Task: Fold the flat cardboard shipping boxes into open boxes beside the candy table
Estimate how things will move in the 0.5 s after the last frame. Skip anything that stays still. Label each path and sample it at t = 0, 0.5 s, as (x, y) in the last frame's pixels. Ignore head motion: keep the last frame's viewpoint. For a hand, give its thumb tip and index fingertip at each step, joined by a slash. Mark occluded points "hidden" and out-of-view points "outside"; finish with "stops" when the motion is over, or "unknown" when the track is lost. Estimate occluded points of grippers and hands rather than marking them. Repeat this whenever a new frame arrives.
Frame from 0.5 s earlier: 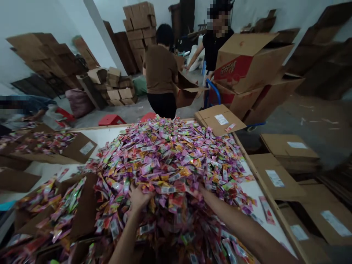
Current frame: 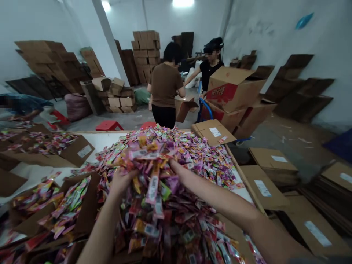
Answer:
left hand: (139, 170)/(137, 168) (155, 214)/(140, 196)

